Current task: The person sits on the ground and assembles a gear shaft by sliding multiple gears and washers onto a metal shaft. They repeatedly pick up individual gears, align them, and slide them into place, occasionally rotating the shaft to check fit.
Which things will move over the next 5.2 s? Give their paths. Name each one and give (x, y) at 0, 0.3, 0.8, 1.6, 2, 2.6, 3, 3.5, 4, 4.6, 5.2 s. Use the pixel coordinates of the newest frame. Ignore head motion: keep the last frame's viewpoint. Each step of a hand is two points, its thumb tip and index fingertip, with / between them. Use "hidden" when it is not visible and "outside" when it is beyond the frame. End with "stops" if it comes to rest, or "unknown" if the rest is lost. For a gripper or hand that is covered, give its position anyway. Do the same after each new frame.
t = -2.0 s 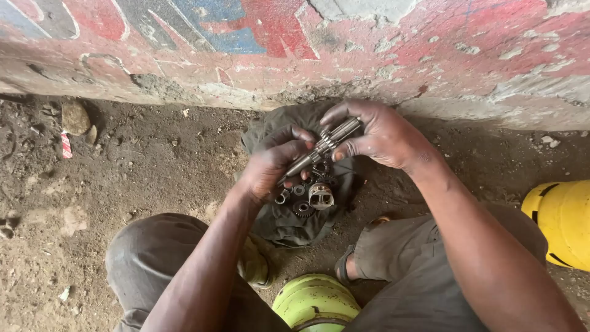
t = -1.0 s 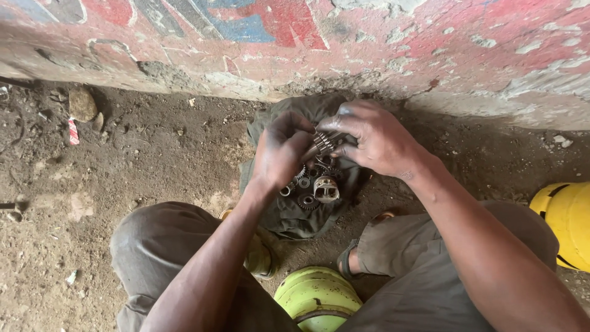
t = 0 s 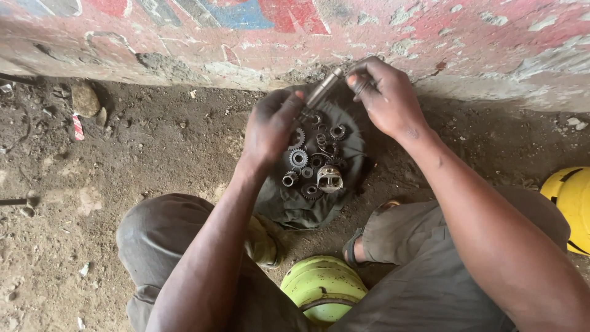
splined metal gear shaft: (307, 103) (284, 94) (288, 98) (285, 92) (289, 96) (309, 107) (319, 111) (308, 106) (312, 108) (314, 110) (326, 117)
small gear with notched collar: (338, 132) (338, 132) (340, 136) (344, 124) (370, 84) (360, 77) (360, 84) (358, 85) (362, 86) (370, 78) (379, 65)
left hand: (299, 96)/(305, 108) (267, 79)/(282, 91) (275, 83)/(284, 93) (276, 81)/(284, 88) (275, 81)/(285, 93) (297, 93)/(305, 97) (301, 101)/(311, 95) (290, 101)/(299, 94) (295, 103)/(301, 97) (297, 103)/(303, 99) (310, 109)/(314, 107)
right hand: (351, 86)/(351, 87) (339, 134)/(341, 126) (344, 145)/(344, 132) (351, 128)/(349, 89) (371, 93)/(376, 84) (360, 96)/(362, 85) (358, 105)/(363, 84) (361, 102)/(364, 90) (350, 103)/(379, 74) (356, 98)/(373, 60) (387, 62)/(385, 53)

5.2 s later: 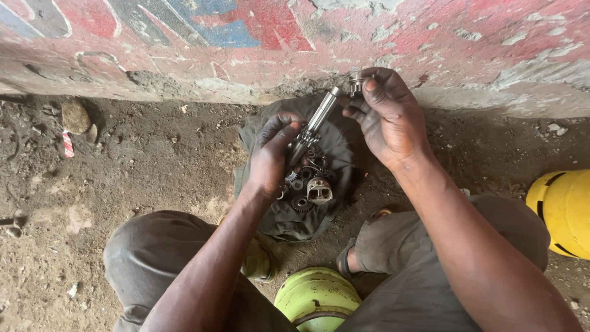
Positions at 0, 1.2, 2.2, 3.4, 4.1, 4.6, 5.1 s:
splined metal gear shaft: (311, 132) (319, 136) (321, 140) (317, 136) (273, 112) (270, 112) (284, 114)
small gear with notched collar: (356, 84) (351, 111) (326, 135) (321, 133) (269, 112) (267, 114) (282, 116)
small thick steel gear: (301, 133) (301, 133) (301, 133) (301, 133) (301, 133) (301, 133) (316, 116)
left hand: (294, 125)/(299, 122) (314, 142)/(312, 126) (319, 146)/(311, 130) (321, 151)/(313, 122) (275, 107)/(267, 103) (277, 109)/(264, 102) (294, 123)/(279, 107)
right hand: (365, 80)/(364, 71) (359, 119)/(345, 93) (336, 143)/(326, 120) (337, 143)/(324, 95) (323, 125)/(324, 120) (297, 141)/(305, 124) (314, 114)/(326, 105)

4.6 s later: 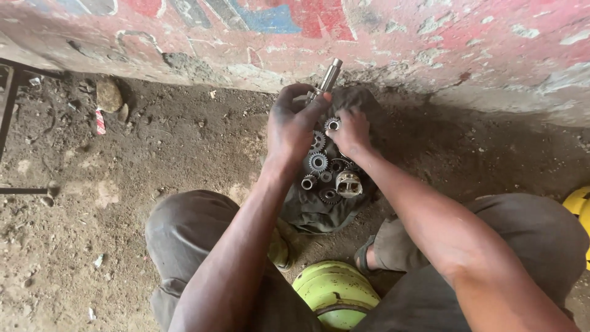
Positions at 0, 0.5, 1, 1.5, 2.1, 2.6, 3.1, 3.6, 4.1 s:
splined metal gear shaft: (319, 98) (336, 100) (355, 113) (359, 124) (361, 124) (356, 125) (351, 117) (353, 124) (327, 117)
small gear with notched collar: (315, 100) (333, 102) (352, 115) (354, 126) (359, 125) (353, 126) (350, 117) (353, 124) (328, 110)
small thick steel gear: (333, 124) (356, 106) (387, 89) (389, 102) (376, 116) (368, 115) (367, 109) (366, 110) (330, 93)
left hand: (329, 94)/(312, 88) (349, 109)/(329, 93) (364, 125)/(348, 101) (368, 134)/(353, 113) (375, 138)/(361, 113) (374, 135)/(357, 109) (364, 130)/(357, 98) (349, 108)/(357, 97) (308, 87)/(324, 90)
right hand: (327, 132)/(337, 115) (354, 105)/(365, 96) (400, 101)/(409, 94) (398, 120)/(378, 76) (385, 136)/(364, 99) (376, 128)/(357, 97) (370, 128)/(358, 97) (391, 88)/(372, 88) (322, 171)/(319, 173)

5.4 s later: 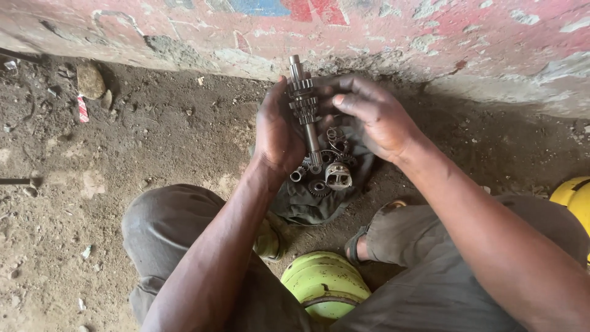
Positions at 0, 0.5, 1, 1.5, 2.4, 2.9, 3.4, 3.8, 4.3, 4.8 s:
splined metal gear shaft: (305, 113) (310, 113) (311, 113) (315, 118) (294, 120) (294, 119) (252, 103) (270, 96) (304, 104) (310, 110)
small gear with notched collar: (304, 104) (309, 108) (310, 108) (314, 114) (293, 114) (292, 112) (247, 98) (262, 91) (299, 98) (305, 101)
small thick steel gear: (301, 87) (307, 90) (308, 90) (314, 98) (291, 100) (288, 99) (236, 86) (249, 81) (288, 87) (298, 85)
gear with long shiny sleeve: (298, 174) (298, 174) (298, 174) (298, 174) (298, 174) (297, 176) (303, 141) (323, 130) (324, 122) (320, 128)
left hand: (286, 80)/(317, 76) (290, 82)/(319, 74) (291, 84)/(315, 76) (298, 91)/(320, 83) (300, 96)/(304, 91) (288, 86)/(294, 84) (227, 75)/(236, 72) (236, 75)/(254, 69) (276, 83)/(297, 74) (277, 79)/(314, 73)
right hand: (335, 102)/(324, 91) (315, 120)/(315, 97) (320, 108)/(319, 97) (327, 98)/(323, 104) (320, 108)/(307, 127) (313, 180)/(292, 175) (308, 151)/(308, 139) (332, 139)/(334, 119) (327, 138)/(340, 119) (330, 129)/(326, 125)

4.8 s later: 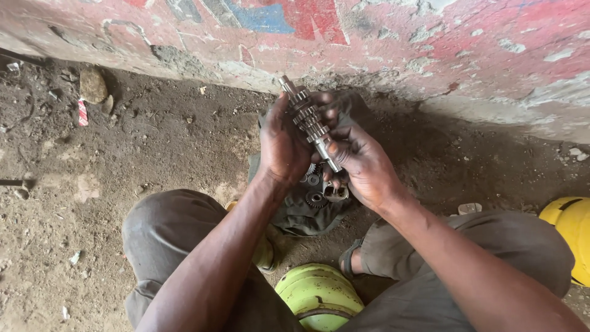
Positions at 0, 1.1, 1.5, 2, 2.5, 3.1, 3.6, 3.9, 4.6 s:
splined metal gear shaft: (311, 124) (313, 130) (311, 128) (309, 131) (309, 131) (312, 133) (314, 133) (315, 128) (280, 113)
small gear with notched collar: (306, 115) (314, 120) (312, 117) (311, 121) (310, 119) (312, 121) (315, 121) (317, 116) (278, 101)
small thick steel gear: (300, 100) (318, 102) (314, 99) (313, 102) (312, 101) (314, 104) (317, 104) (321, 100) (277, 84)
gear with long shiny sleeve: (321, 141) (313, 146) (311, 151) (309, 157) (309, 155) (314, 158) (315, 156) (316, 149) (283, 132)
left hand: (280, 94)/(316, 90) (297, 100)/(328, 105) (292, 98)/(333, 92) (292, 99)/(333, 85) (290, 98)/(333, 83) (293, 94)/(343, 88) (295, 96)/(338, 89) (306, 92)/(338, 98) (260, 77)/(287, 85)
right hand: (329, 143)/(326, 138) (311, 164)/(317, 161) (322, 157)/(320, 137) (325, 160)/(319, 137) (328, 157)/(322, 132) (333, 154)/(329, 120) (331, 153)/(328, 112) (351, 137)/(342, 105) (361, 112)/(358, 102)

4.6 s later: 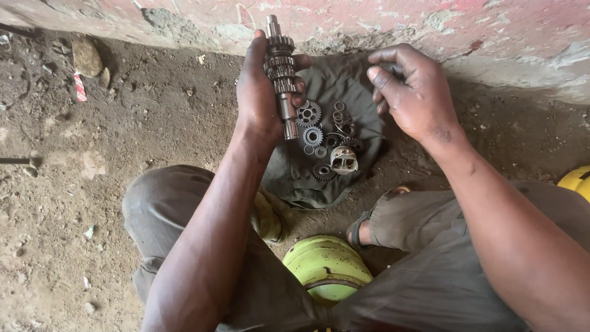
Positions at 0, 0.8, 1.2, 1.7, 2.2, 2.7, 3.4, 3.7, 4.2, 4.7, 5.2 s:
splined metal gear shaft: (282, 78) (313, 115) (308, 102) (285, 78) (289, 82) (292, 81) (289, 80) (281, 77) stops
small gear with notched collar: (279, 65) (313, 113) (308, 100) (283, 69) (288, 71) (290, 72) (288, 71) (280, 68) stops
small thick steel gear: (277, 44) (319, 95) (312, 80) (282, 49) (288, 52) (290, 53) (288, 51) (280, 47) stops
gear with long shiny sleeve: (286, 99) (305, 138) (302, 129) (288, 110) (291, 112) (294, 112) (292, 111) (286, 108) stops
flat dark gear: (324, 172) (324, 172) (324, 172) (324, 172) (324, 172) (324, 172) (315, 159) (314, 163) (315, 166) (305, 164) (305, 152)
left hand: (258, 36)/(289, 46) (301, 76)/(349, 80) (287, 56)/(343, 58) (257, 36)/(299, 39) (265, 41)/(302, 40) (269, 42)/(305, 40) (267, 41)/(300, 42) (258, 37)/(292, 34) stops
right hand: (372, 75)/(369, 64) (352, 85)/(348, 81) (351, 85)/(348, 79) (350, 84)/(349, 76) (348, 132)/(353, 139) (323, 163)/(322, 156) (319, 155)/(325, 158) (316, 163)/(321, 164) (336, 168)/(326, 175) (309, 170)/(316, 170) (308, 151)/(315, 153)

